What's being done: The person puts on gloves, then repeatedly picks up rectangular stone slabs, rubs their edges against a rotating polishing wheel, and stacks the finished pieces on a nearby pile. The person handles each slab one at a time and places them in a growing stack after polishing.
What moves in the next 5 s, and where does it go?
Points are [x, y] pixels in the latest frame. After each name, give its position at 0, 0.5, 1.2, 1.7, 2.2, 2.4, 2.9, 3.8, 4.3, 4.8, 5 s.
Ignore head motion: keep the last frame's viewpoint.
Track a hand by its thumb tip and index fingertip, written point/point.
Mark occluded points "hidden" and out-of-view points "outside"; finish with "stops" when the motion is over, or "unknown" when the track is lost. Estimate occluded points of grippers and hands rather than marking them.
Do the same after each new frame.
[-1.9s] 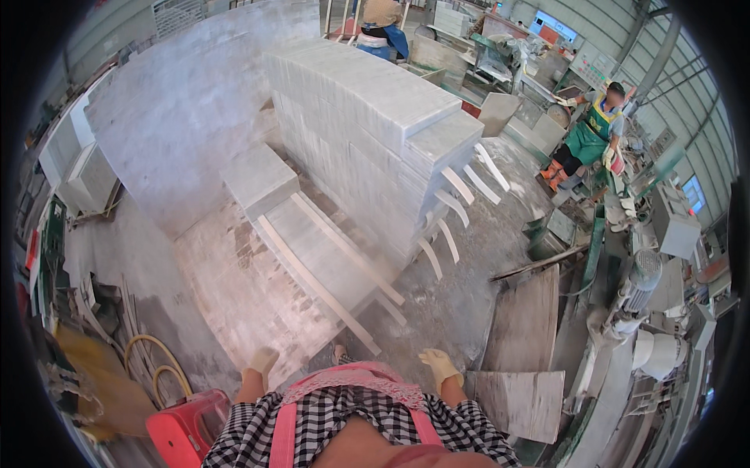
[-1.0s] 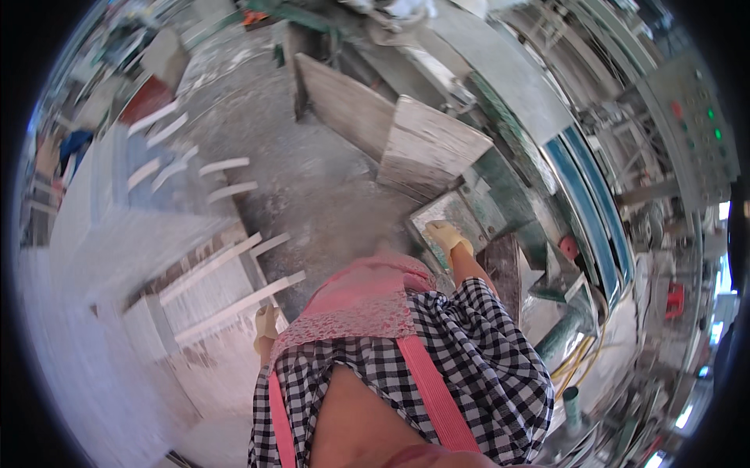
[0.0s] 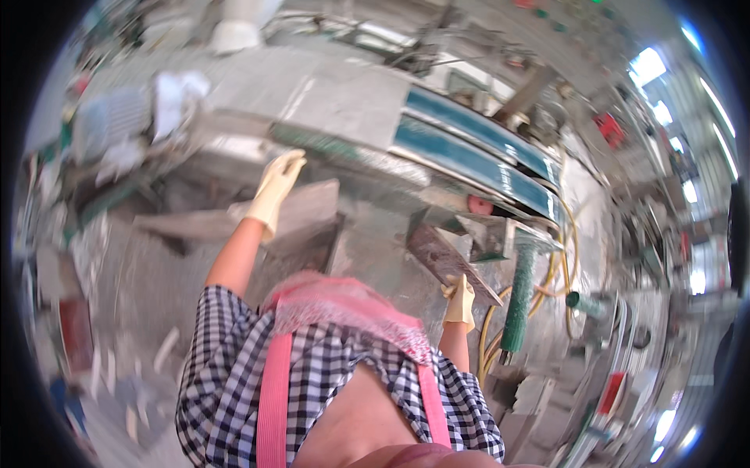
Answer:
grey rectangular stone slab: [355, 105] [355, 105] [374, 102] [362, 100] [396, 98] [404, 89] [401, 87] [374, 84] [372, 77] [376, 77] [366, 78]
grey rectangular stone slab: [267, 84] [267, 84] [267, 84] [267, 84] [350, 101] [356, 101] [361, 104] [355, 95] hidden hidden hidden
grey rectangular stone slab: hidden hidden hidden hidden hidden hidden hidden [308, 97] [322, 97] [309, 95] [322, 91]
left hand: [299, 163]/[300, 154] [327, 113]/[325, 97] [338, 115]/[335, 99] [337, 113]/[338, 101] [344, 108]/[344, 94] [372, 113]/[362, 90] [373, 114]/[370, 85] [354, 80]/[355, 87] [346, 104]/[339, 78] [332, 85]/[330, 79] [325, 73]/[329, 77]
right hand: [464, 270]/[449, 275] [414, 136]/[424, 136] [399, 107]/[408, 112] [366, 114]/[370, 112] [374, 132]/[382, 136] [389, 118]/[388, 114] [385, 119]/[387, 110] [364, 102]/[367, 105] [360, 104]/[363, 105] [362, 111]/[363, 106] [354, 115]/[361, 111]

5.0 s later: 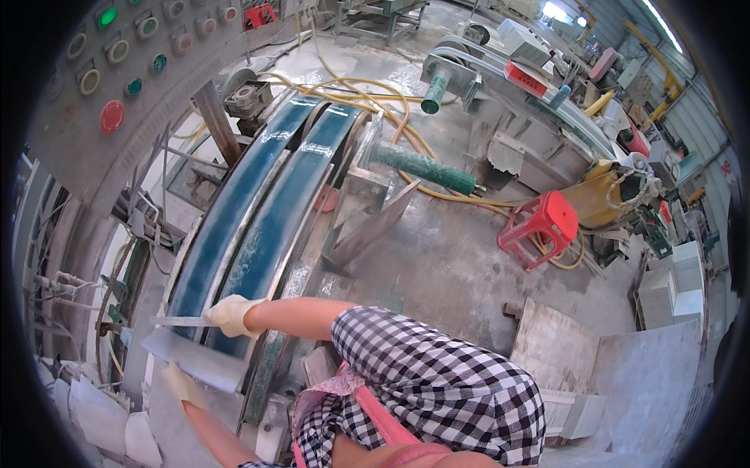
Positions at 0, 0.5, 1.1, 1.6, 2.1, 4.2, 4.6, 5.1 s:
grey rectangular stone slab: [190, 322] [189, 320] [191, 315] [192, 312] [190, 312] [193, 301] [212, 328] [208, 334]
grey rectangular stone slab: [199, 407] [194, 389] [194, 384] [197, 333] hidden hidden hidden hidden
left hand: [173, 352]/[176, 346] [189, 345]/[172, 344] [187, 359]/[174, 360] [176, 335]/[179, 329] [188, 383]/[177, 393] [170, 312]/[164, 285] [206, 362]/[187, 352] [177, 378]/[178, 368]
right hand: [229, 335]/[222, 324] [219, 333]/[220, 321] [218, 320]/[219, 315] [215, 335]/[217, 309] [220, 325]/[219, 308] [230, 313]/[220, 297] [242, 311]/[214, 305] [240, 305]/[203, 283]

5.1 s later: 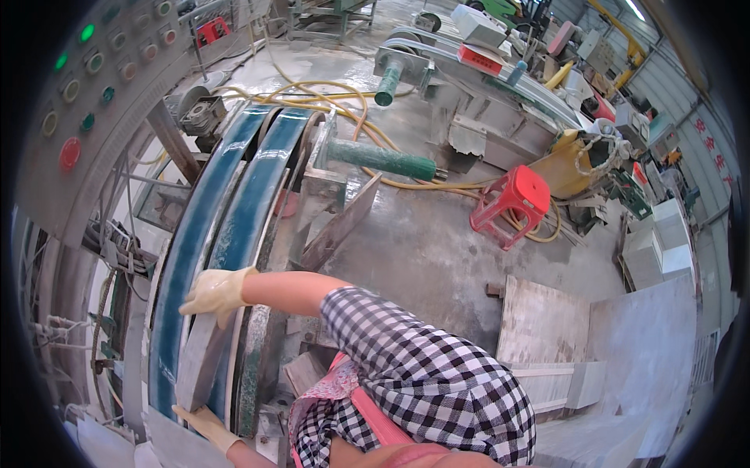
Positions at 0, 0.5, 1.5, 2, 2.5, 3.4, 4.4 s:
grey rectangular stone slab: [202, 357] [204, 341] [199, 334] [441, 327] [536, 375] [540, 388] [560, 388]
left hand: [180, 405]/[180, 395] [183, 399]/[185, 387] [207, 387]/[187, 376] [378, 350]/[374, 325] [509, 341]/[509, 332] [552, 364]/[548, 367] [552, 361]/[549, 362]
right hand: [227, 323]/[189, 308] [227, 316]/[209, 276] [231, 316]/[225, 293] [456, 329]/[452, 324] [520, 409]/[516, 404] [489, 413]/[485, 410] [539, 410]/[532, 410]

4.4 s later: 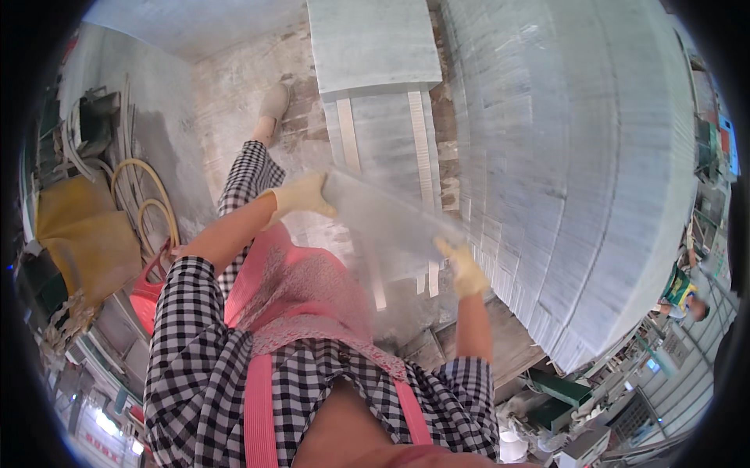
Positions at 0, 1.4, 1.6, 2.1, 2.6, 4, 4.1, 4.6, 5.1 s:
grey rectangular stone slab: [393, 216] [349, 81] [345, 82] [342, 88] [357, 89] [357, 108] stops
left hand: [333, 215]/[331, 186] [317, 90]/[302, 86] [302, 87]/[297, 84] [286, 84]/[304, 86] [321, 98]/[303, 94] [223, 275]/[223, 273] [218, 272]/[221, 271] [219, 281]/[219, 280] [250, 264]/[247, 254]
right hand: [441, 249]/[439, 235] [424, 69]/[420, 79] [420, 72]/[419, 81] [422, 81]/[421, 86] [424, 100]/[436, 87] [435, 257]/[429, 257] [440, 272]/[432, 271] [434, 291]/[427, 289] [431, 293]/[433, 287]

